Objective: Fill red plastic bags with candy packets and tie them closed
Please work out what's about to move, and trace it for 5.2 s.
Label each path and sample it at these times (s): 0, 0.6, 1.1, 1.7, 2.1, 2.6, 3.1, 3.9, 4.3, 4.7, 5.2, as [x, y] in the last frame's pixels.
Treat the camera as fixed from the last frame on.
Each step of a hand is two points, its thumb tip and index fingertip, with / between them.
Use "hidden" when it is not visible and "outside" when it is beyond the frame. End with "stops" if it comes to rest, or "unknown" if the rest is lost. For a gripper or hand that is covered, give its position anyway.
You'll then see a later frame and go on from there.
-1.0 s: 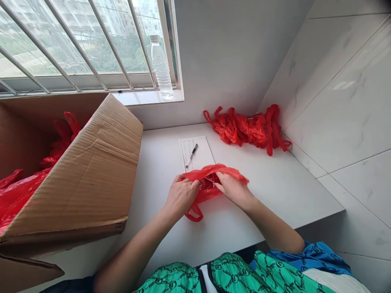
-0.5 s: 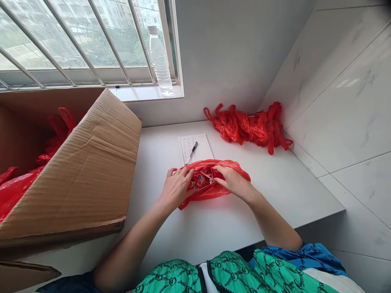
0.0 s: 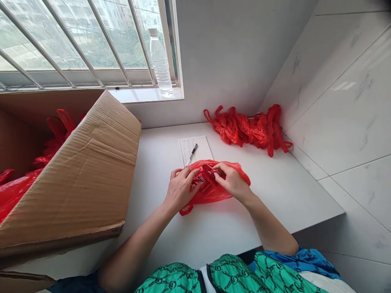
white candy packet with red characters: [208, 173] [201, 180] [201, 187] [205, 178] [206, 170] [200, 171] [207, 165] [202, 174] stops
small red patterned candy packet: hidden hidden hidden hidden hidden hidden hidden hidden [213, 168] [200, 183] [201, 185]
left hand: [201, 182]/[202, 170] [196, 181]/[199, 173] [191, 179]/[193, 190] [191, 182]/[192, 191] [191, 195]/[192, 177] [181, 186]/[188, 185] [191, 195]/[190, 181] [193, 191]/[196, 183] [194, 187]/[198, 178] [196, 188]/[196, 188] [197, 189]/[198, 188]
right hand: [215, 175]/[211, 173] [210, 172]/[208, 170] [207, 175]/[207, 181] [208, 176]/[206, 178] [214, 173]/[206, 167] [206, 182]/[199, 176] [212, 172]/[205, 163] [222, 178]/[218, 175] [216, 169]/[214, 164] [203, 182]/[199, 179] [207, 188]/[206, 187]

